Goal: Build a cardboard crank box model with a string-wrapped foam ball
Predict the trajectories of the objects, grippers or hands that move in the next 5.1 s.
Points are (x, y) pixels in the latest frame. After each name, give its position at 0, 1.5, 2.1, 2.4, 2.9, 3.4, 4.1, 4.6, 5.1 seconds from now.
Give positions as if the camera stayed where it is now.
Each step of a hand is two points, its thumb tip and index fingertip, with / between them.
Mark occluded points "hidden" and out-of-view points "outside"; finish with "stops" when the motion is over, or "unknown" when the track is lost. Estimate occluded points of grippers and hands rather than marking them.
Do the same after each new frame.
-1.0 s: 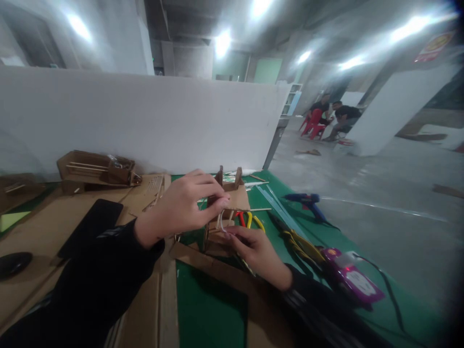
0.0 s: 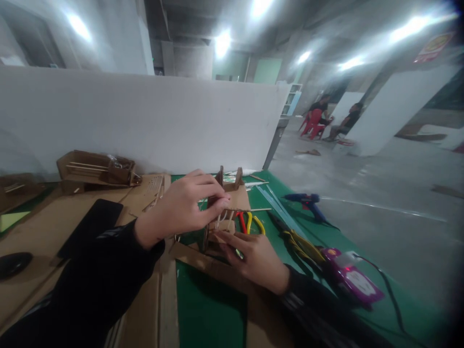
left hand: (227, 201)/(227, 203) (226, 201)/(226, 204) (226, 201)/(226, 204) (226, 200)/(226, 203) (227, 201)/(227, 202) (227, 201)/(226, 203) (223, 247)/(238, 235) (230, 268)/(229, 229) (224, 263)/(224, 232)
right hand: (225, 245)/(214, 232) (231, 245)/(218, 229) (230, 243)/(219, 232) (230, 244)/(217, 232) (228, 242)/(218, 230) (229, 242)/(219, 238) (233, 243)/(226, 242) stops

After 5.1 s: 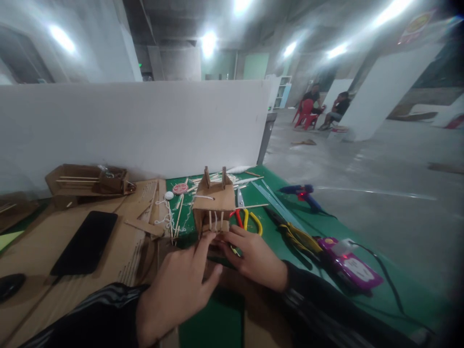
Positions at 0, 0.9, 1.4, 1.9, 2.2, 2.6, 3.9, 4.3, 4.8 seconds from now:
blue hot glue gun: (302, 192) (302, 192) (296, 210) (287, 238) (260, 240) (253, 242) (248, 236) stops
left hand: (216, 265)/(215, 233) (204, 264)/(211, 236) (202, 266)/(209, 237) (204, 269)/(209, 237) (203, 269)/(208, 236) (203, 269)/(208, 237) (205, 275)/(208, 243) stops

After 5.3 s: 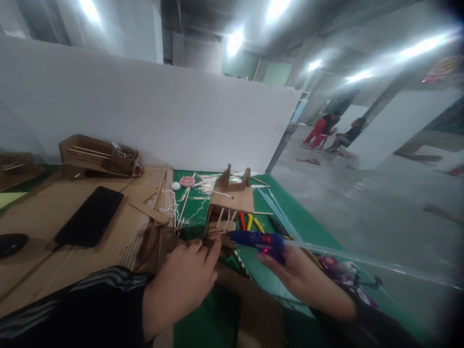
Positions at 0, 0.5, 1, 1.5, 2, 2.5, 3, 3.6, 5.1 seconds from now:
left hand: (212, 270)/(220, 240) (212, 271)/(220, 241) (211, 269)/(219, 240) (211, 271)/(219, 240) (211, 271)/(218, 242) (210, 269)/(218, 240) (210, 270)/(218, 240) (210, 271)/(219, 240) (211, 249)/(222, 223)
right hand: (257, 253)/(260, 258) (256, 251)/(260, 258) (257, 251)/(257, 255) (258, 253)/(261, 259) (256, 252)/(255, 242) (259, 254)/(258, 250) (257, 251)/(259, 252) (258, 252)/(256, 251) (253, 250)/(254, 251)

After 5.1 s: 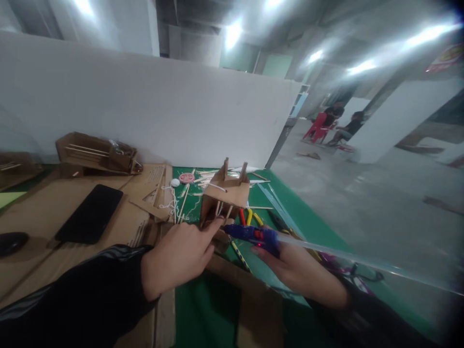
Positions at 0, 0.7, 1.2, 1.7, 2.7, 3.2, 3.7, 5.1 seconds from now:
right hand: (253, 244)/(253, 245) (257, 251)/(258, 237) (253, 246)/(253, 245) (252, 244)/(251, 242) (252, 244)/(252, 245) (250, 245)/(251, 247) (250, 244)/(259, 256) (253, 246)/(253, 245)

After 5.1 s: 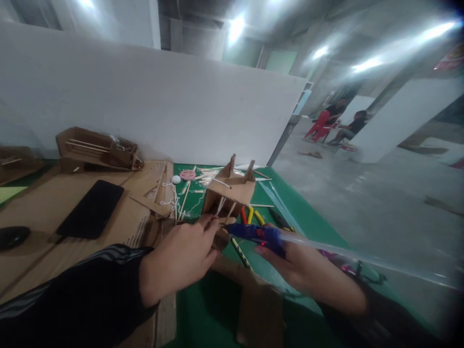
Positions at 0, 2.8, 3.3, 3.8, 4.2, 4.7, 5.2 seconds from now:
blue hot glue gun: (262, 236) (303, 194) stops
thin wooden stick: (260, 205) (260, 205) (260, 205) (272, 223) (292, 251) (244, 245) (251, 249)
left hand: (215, 246)/(219, 220) (214, 190)/(217, 166) (219, 191)/(218, 171) stops
right hand: (256, 243)/(255, 243) (320, 202)/(321, 207) (246, 242)/(250, 246) unknown

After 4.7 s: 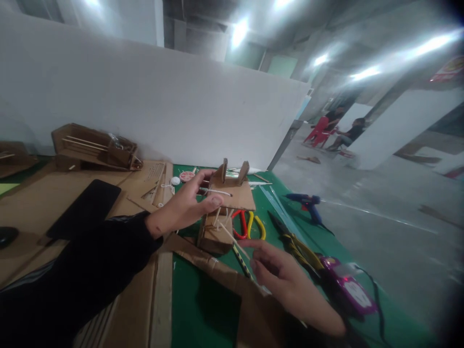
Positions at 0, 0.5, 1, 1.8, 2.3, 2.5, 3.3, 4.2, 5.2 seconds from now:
thin wooden stick: (251, 261) (258, 266) (261, 269) (260, 271) (264, 266) (261, 267) (258, 270) stops
right hand: (249, 257)/(237, 244) (253, 262)/(240, 251) (256, 263)/(243, 254) (256, 263)/(241, 254) (264, 261)/(247, 249) (258, 259)/(243, 249) (255, 263)/(240, 253) (253, 263)/(238, 250) (253, 263)/(249, 259)

